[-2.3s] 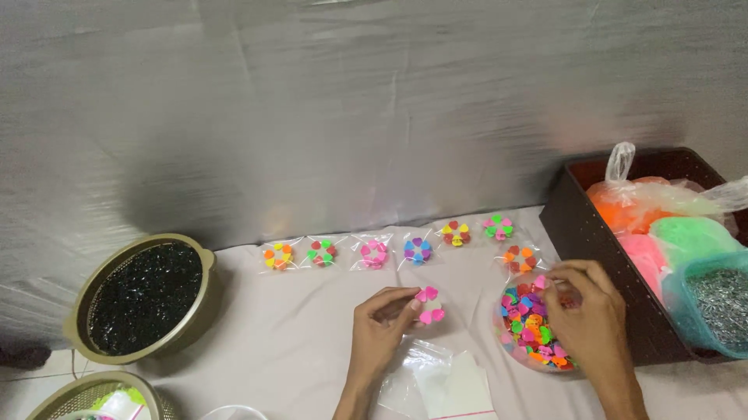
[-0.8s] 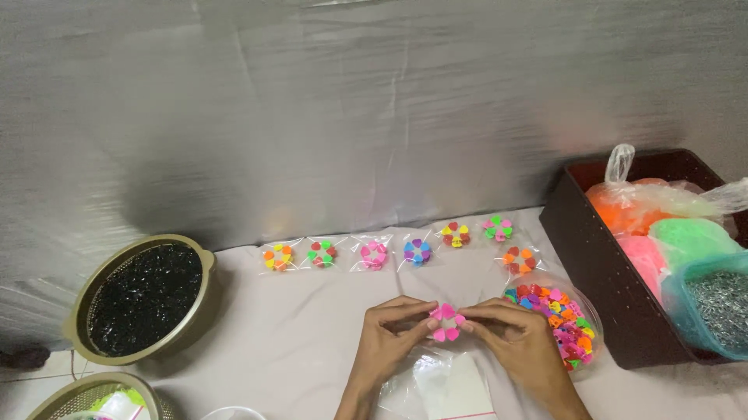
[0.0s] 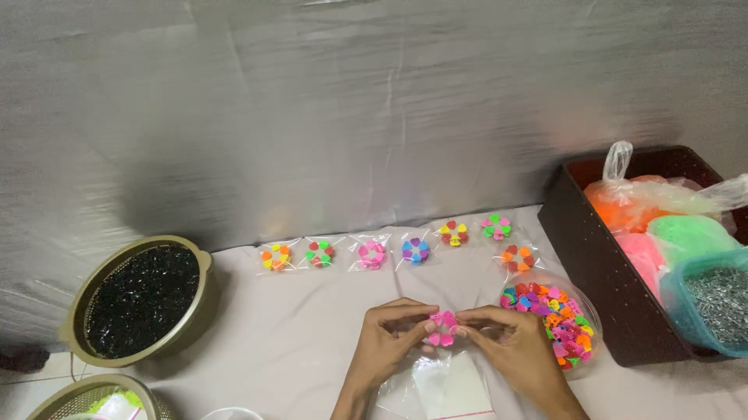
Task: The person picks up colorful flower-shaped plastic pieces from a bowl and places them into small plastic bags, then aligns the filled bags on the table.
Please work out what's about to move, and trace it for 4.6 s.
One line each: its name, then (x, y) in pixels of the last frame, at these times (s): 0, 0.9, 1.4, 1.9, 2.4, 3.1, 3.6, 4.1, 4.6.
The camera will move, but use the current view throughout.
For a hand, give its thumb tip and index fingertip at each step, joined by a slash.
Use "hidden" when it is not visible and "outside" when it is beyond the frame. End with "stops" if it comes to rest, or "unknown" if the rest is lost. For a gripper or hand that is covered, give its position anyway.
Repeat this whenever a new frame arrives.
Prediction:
pink plastic flower: (442, 328) (455, 316) (479, 307) (446, 329) (436, 335) (438, 320) (438, 332) (436, 328) (427, 333)
small clear plastic bag: (409, 380) (409, 380) (405, 336) (413, 332) (419, 336) (418, 324) (423, 342) (431, 335) (432, 334)
left hand: (438, 321)/(442, 309) (443, 334)/(440, 296) (420, 326)/(419, 331) (437, 350)/(423, 319) (440, 360)/(430, 309) (433, 339)/(424, 314) (434, 335)/(434, 327) (431, 332)/(431, 314) (430, 333)/(428, 307)
right hand: (455, 329)/(456, 315) (459, 326)/(456, 302) (484, 313)/(486, 287) (446, 346)/(451, 312) (437, 348)/(433, 327) (448, 343)/(443, 312) (443, 348)/(449, 328) (440, 346)/(443, 322) (444, 342)/(442, 333)

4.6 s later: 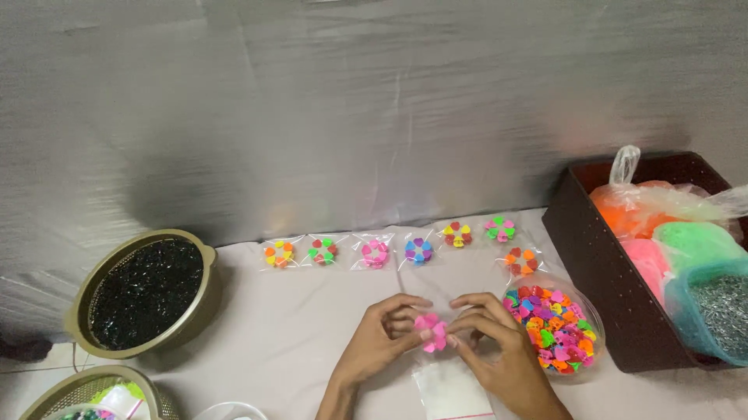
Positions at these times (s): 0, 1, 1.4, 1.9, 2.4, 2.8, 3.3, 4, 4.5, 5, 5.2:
pink plastic flower: (430, 331) (435, 331) (433, 333) (434, 329) (437, 327) (439, 325) (440, 325) (447, 339) (453, 352) (448, 350) (446, 349)
small clear plastic bag: (435, 333) (438, 328) (435, 329) (434, 327) (438, 326) (439, 325) (440, 325) (445, 336) (452, 349) (447, 348) (445, 348)
left hand: (432, 332)/(432, 306) (425, 320)/(419, 318) (420, 314)/(416, 317) (416, 313)/(404, 317) (418, 308)/(401, 304) (419, 309)/(420, 305) (423, 312)/(427, 301) (437, 324)/(431, 320) (443, 328)/(447, 332) (437, 324)/(442, 326) (431, 320)/(436, 325)
right hand: (447, 341)/(445, 332) (464, 324)/(479, 296) (462, 325)/(477, 301) (460, 325)/(452, 316) (461, 322)/(461, 307) (466, 317)/(463, 309) (465, 319)/(460, 312) (452, 330)/(447, 323) (445, 333)/(448, 329) (451, 330)/(454, 334) (455, 330)/(458, 334)

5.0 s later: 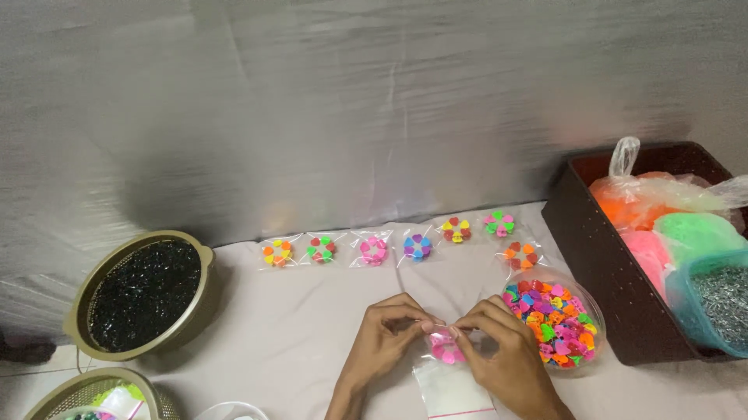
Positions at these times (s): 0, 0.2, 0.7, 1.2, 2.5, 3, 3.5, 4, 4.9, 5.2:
pink plastic flower: (446, 348) (444, 346) (438, 351) (419, 324) (366, 295) (363, 336) stops
small clear plastic bag: (445, 345) (443, 345) (438, 349) (420, 323) (365, 294) (365, 337) stops
bagged pink plastic flower: (373, 249) (373, 249) (373, 249) (373, 249) (373, 249) (365, 257) (364, 264) (381, 295) (384, 302) (385, 310)
bagged blue and purple plastic flower: (417, 245) (417, 245) (417, 245) (417, 245) (405, 231) (405, 236) (405, 242) stops
left hand: (436, 321)/(440, 324) (430, 318)/(435, 322) (423, 320)/(426, 322) (401, 299)/(409, 306) (339, 272)/(350, 283) (352, 304)/(366, 285) (340, 280)/(328, 252) (365, 293)/(364, 261) (368, 290)/(365, 284) (372, 295)/(378, 289)
right hand: (450, 328)/(453, 331) (454, 327)/(457, 331) (455, 332)/(462, 339) (456, 320)/(448, 299) (392, 250)/(394, 227) (359, 256)/(371, 239) (359, 277)/(347, 244) (382, 295)/(376, 271) (396, 288)/(390, 283) (397, 293)/(391, 288)

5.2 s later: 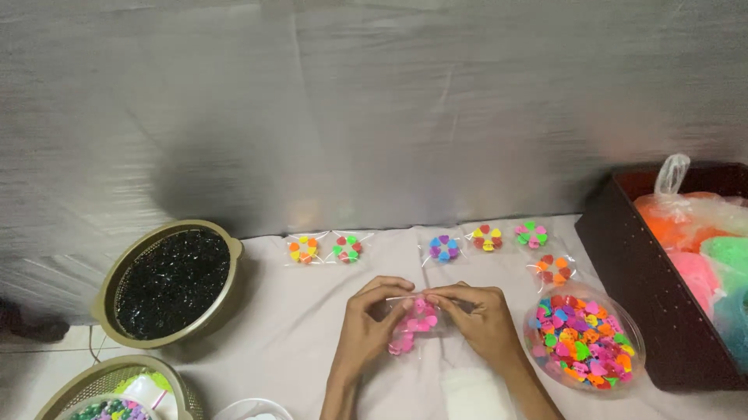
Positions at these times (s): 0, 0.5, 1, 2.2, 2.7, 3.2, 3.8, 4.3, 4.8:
bagged pink plastic flower: (420, 315) (424, 320) (409, 298) (389, 241) stops
left hand: (409, 299)/(414, 293) (405, 300)/(420, 300) (389, 282)/(405, 281) (367, 275)/(375, 256) (368, 289)/(363, 259) (379, 292)/(370, 261) (391, 305)/(399, 272) stops
right hand: (432, 299)/(426, 293) (440, 294)/(430, 295) (401, 335)/(388, 293) (387, 252)/(389, 236) (387, 256)/(385, 239) (390, 251)/(387, 238) (446, 269)/(438, 245) (450, 257)/(431, 226) (444, 259)/(429, 224)

